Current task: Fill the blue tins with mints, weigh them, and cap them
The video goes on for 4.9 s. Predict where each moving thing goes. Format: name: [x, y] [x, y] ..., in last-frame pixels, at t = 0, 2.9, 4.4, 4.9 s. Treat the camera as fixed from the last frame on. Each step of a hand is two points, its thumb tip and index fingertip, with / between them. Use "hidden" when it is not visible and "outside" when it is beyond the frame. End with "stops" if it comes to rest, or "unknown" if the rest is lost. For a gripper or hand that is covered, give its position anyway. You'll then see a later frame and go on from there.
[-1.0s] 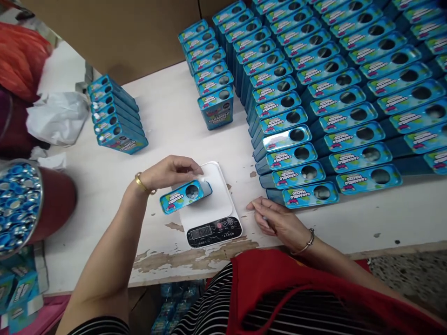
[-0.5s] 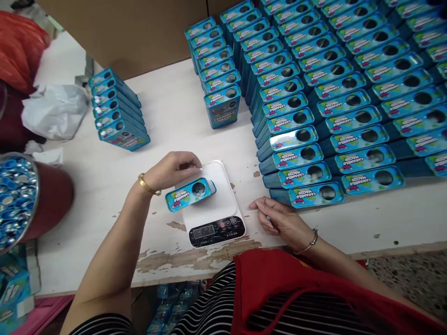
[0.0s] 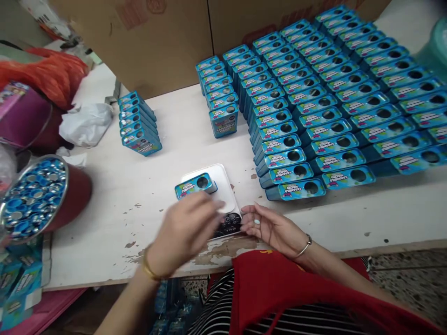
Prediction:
left hand: [224, 216]/[233, 206] [171, 220]/[175, 219] [171, 230]/[176, 228] [198, 210]/[177, 184]
right hand: [254, 203]/[246, 211] [298, 119]/[288, 121] [201, 181]/[210, 179] [211, 200]/[216, 210]

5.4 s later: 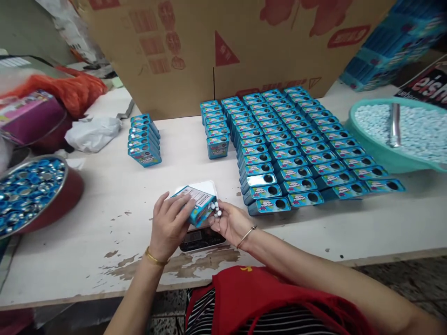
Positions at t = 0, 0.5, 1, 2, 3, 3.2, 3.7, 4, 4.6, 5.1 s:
blue mint tin: [196, 205] [195, 200] [196, 199] [196, 199] [196, 199] [196, 199] [219, 155] [219, 151] stops
blue mint tin: [145, 155] [145, 155] [145, 155] [145, 155] [145, 155] [145, 155] [145, 155] [145, 155] [188, 186] [194, 199]
handful of white mints: [217, 210] [226, 213] [239, 245] [244, 242] [260, 246] [260, 245] [256, 245] [256, 246] [257, 249] [254, 247]
left hand: [187, 214]/[197, 202] [196, 208]/[189, 197] [234, 253]/[242, 244] [198, 199]/[201, 194] [176, 198]/[177, 194] [197, 212]/[192, 189] [221, 159]/[219, 149] [182, 149]/[173, 138] [189, 186]/[181, 188] [184, 205]/[177, 192]
right hand: [215, 201]/[213, 204] [223, 202]/[217, 205] [236, 231]/[227, 232] [241, 229]/[232, 232] [256, 232]/[249, 238] [254, 232]/[248, 236] [251, 227]/[242, 236] unknown

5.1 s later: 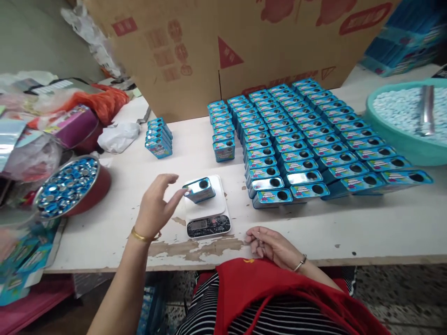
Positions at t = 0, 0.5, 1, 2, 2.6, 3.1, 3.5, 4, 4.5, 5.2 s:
few white mints: hidden hidden hidden hidden hidden hidden [202, 164] [198, 174] [200, 182] [222, 195]
left hand: [186, 192]/[180, 181] [170, 214]/[168, 209] [182, 208]/[180, 197] unknown
right hand: [252, 231]/[250, 235] [236, 235]/[239, 235] [198, 186]/[193, 184] [415, 102]/[418, 101] [432, 81]/[427, 86] [387, 89]/[393, 86] [190, 166]/[194, 165] [187, 179]/[189, 178] [199, 186]/[198, 187] [210, 197]/[217, 198]

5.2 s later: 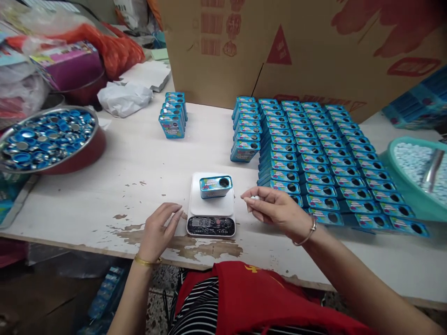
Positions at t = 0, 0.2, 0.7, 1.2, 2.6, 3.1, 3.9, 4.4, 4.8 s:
blue mint tin: [216, 186] [216, 186] [216, 186] [216, 186] [216, 186] [216, 186] [216, 186] [216, 186] [247, 156]
few white mints: [254, 198] [256, 214] hidden hidden hidden hidden hidden hidden hidden
left hand: [180, 214]/[184, 210] [183, 211]/[187, 208] [187, 209]/[190, 206] [184, 209]/[187, 206] [185, 207]/[187, 205] [183, 207]/[187, 204] [188, 200]/[191, 197] [217, 191]/[217, 172] [250, 162]/[252, 150]
right hand: [244, 198]/[242, 199] [246, 213]/[245, 216] [223, 183]/[222, 185] [227, 178]/[217, 174] [247, 188]/[242, 177] [241, 186]/[244, 184] [250, 226]/[255, 237] [251, 228]/[254, 238] [251, 223]/[253, 234]

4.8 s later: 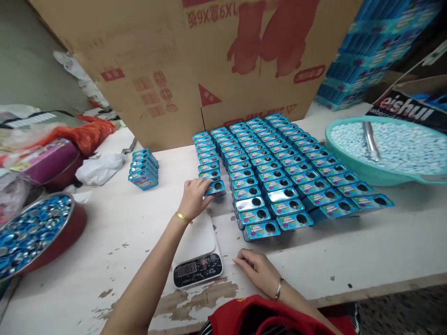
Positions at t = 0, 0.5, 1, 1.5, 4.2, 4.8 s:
blue mint tin: [143, 181] [144, 181] [188, 226] stops
left hand: [215, 196]/[214, 185] [149, 181]/[145, 178] [187, 228]/[181, 230] [157, 230]/[153, 224] [169, 244]/[166, 240] [151, 296]/[154, 286]
right hand: [235, 258]/[243, 270] [235, 256]/[243, 269] [238, 258]/[244, 269] [241, 260]/[246, 269] [365, 126]/[367, 140] [188, 227]/[186, 231]

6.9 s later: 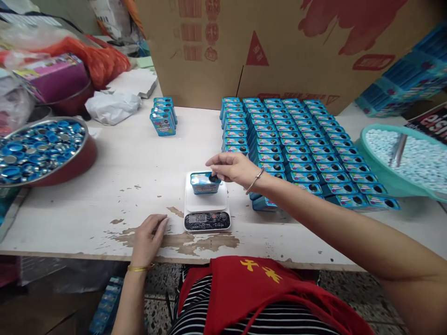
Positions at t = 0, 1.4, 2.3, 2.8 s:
blue mint tin: [205, 182] [205, 182] [207, 190] [210, 192]
left hand: [167, 222]/[168, 219] [189, 199]/[181, 180] [202, 196]/[215, 186] [208, 194]/[212, 183]
right hand: [210, 170]/[208, 167] [227, 179]/[229, 184] [234, 182]/[230, 194] [237, 180]/[231, 191]

